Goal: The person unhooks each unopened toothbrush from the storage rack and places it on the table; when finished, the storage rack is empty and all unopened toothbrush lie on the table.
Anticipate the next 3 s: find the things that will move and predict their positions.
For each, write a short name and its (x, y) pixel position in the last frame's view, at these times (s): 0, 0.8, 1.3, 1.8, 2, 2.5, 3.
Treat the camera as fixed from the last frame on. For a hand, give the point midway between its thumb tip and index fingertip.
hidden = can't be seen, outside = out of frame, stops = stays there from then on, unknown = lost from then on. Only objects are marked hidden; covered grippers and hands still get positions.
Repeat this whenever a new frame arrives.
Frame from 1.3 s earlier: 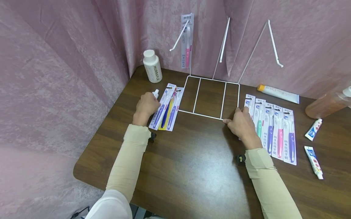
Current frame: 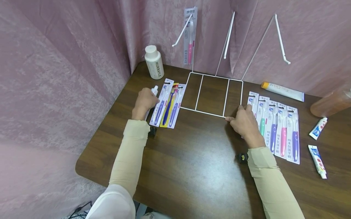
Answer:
left hand: (155, 101) (154, 99) (156, 101) (157, 101) (158, 101) (170, 74) (185, 47)

